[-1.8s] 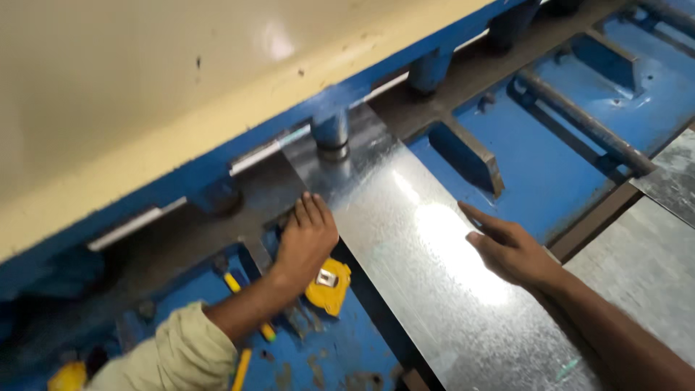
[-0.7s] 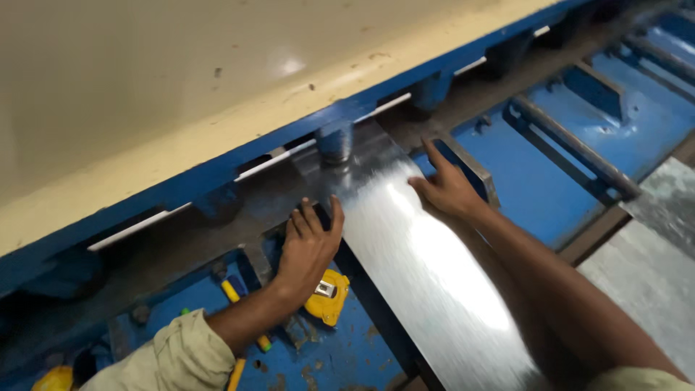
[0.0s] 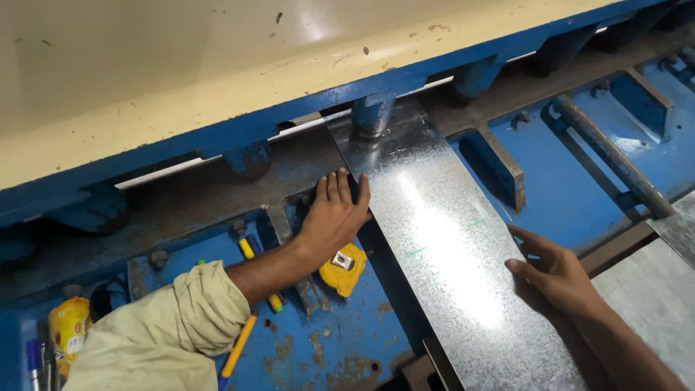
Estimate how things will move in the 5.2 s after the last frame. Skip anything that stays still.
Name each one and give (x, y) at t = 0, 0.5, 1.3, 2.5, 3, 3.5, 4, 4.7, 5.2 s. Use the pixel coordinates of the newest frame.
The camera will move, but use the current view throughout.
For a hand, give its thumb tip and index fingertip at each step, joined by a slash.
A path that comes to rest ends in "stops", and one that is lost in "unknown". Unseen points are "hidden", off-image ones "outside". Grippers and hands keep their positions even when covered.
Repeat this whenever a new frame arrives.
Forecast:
shiny galvanized metal sheet: (451, 248) (433, 243) (438, 244) (443, 247) (443, 243) (436, 243) (443, 246) (436, 243) (443, 253)
left hand: (365, 214)/(360, 175) (346, 200)/(345, 171) (347, 200)/(347, 172) (345, 199)/(346, 173) (344, 200)/(345, 172) (344, 201)/(344, 173) (344, 201)/(345, 175) (344, 205)/(347, 180) (345, 205)/(349, 182)
right hand: (509, 260)/(514, 230) (493, 261)/(492, 226) (498, 255)/(495, 222) (499, 256)/(494, 222) (498, 254)/(495, 222) (497, 254)/(494, 221) (498, 255)/(495, 224) (494, 253)/(489, 222) (494, 254)/(489, 222)

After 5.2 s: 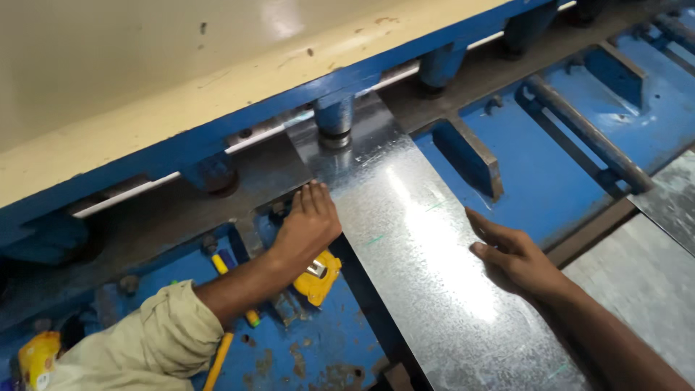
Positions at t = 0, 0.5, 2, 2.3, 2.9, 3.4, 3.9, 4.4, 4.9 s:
shiny galvanized metal sheet: (424, 248) (423, 247) (425, 244) (420, 240) (414, 233) (414, 234) (418, 237) (421, 238) (423, 234)
left hand: (319, 208)/(320, 184) (319, 205)/(320, 185) (334, 208)/(332, 199) (332, 202)/(332, 185) (324, 200)/(321, 189) (323, 195)/(321, 186) (322, 192)/(321, 183) stops
right hand: (477, 244)/(470, 210) (477, 244)/(470, 210) (493, 244)/(490, 218) (478, 231)/(477, 200) (476, 244)/(477, 206) (480, 241)/(475, 204) (479, 240)/(475, 203) (478, 244)/(475, 207) (478, 244)/(474, 210)

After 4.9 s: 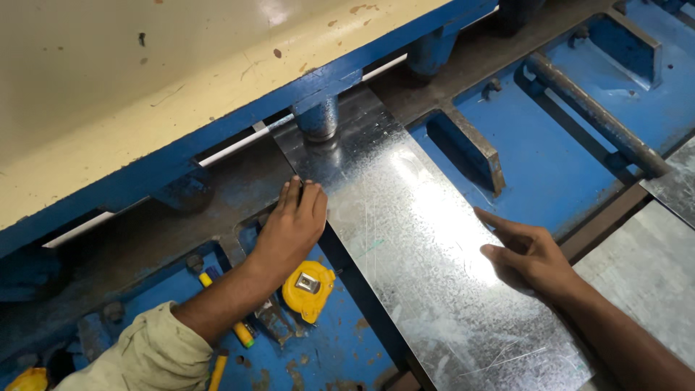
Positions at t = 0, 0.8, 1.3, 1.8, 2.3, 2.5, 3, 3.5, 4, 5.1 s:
shiny galvanized metal sheet: (424, 241) (422, 241) (424, 242) (419, 234) (418, 238) (418, 240) (419, 242) (424, 242) (427, 241) (368, 196)
left hand: (312, 207)/(314, 188) (311, 206)/(313, 187) (312, 207)/(312, 189) (317, 206)/(311, 193) (316, 206)/(311, 192) (315, 205)/(312, 188) (324, 213)/(321, 201) (322, 221)/(322, 204) (328, 219)/(327, 202) (321, 219)/(321, 209)
right hand: (483, 248)/(477, 210) (484, 248)/(477, 209) (485, 249)/(477, 210) (485, 243)/(482, 209) (484, 243)/(481, 211) (484, 246)/(479, 211) (483, 242)/(476, 206) (485, 244)/(475, 208) (486, 250)/(484, 201) (452, 228)/(447, 152)

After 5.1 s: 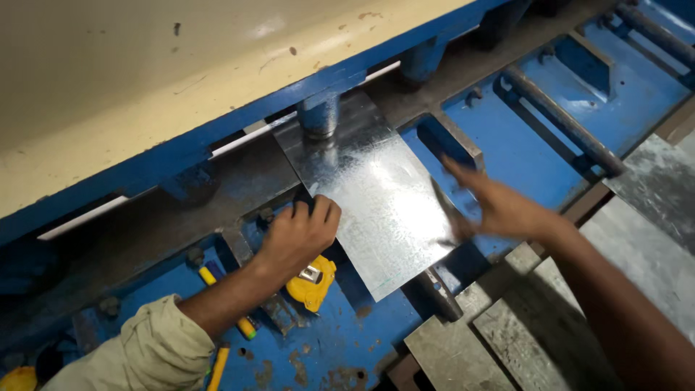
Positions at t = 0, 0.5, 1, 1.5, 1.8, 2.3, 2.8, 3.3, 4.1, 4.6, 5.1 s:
shiny galvanized metal sheet: (367, 193) (364, 179) (363, 175) (362, 173) (363, 175) (361, 174) stops
left hand: (321, 215)/(322, 205) (313, 207)/(312, 192) (312, 205)/(310, 180) (309, 203)/(307, 180) stops
right hand: (445, 224)/(440, 154) (450, 217)/(434, 174) (435, 213)/(431, 170) (434, 211)/(430, 170) (433, 210)/(431, 169) (432, 208)/(431, 168) stops

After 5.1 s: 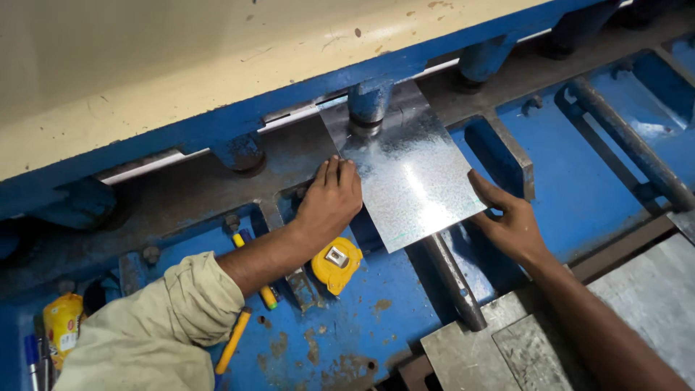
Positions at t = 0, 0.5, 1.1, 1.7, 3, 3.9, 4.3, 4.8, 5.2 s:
shiny galvanized metal sheet: (402, 165) (403, 170) (401, 201) (405, 191) (394, 169) (392, 160) stops
left hand: (347, 187)/(348, 164) (348, 189)/(348, 168) (366, 249)/(368, 212) (322, 189)/(327, 168) (349, 207)/(347, 163) (353, 203)/(341, 156) (353, 203)/(340, 155) (349, 205)/(340, 156) (347, 203)/(340, 155)
right hand: (467, 215)/(472, 172) (476, 219)/(474, 178) (495, 252)/(484, 215) (474, 201)/(475, 172) (472, 226)/(463, 173) (460, 214)/(468, 169) (460, 213)/(467, 169) (460, 214)/(464, 173) (456, 219)/(463, 176)

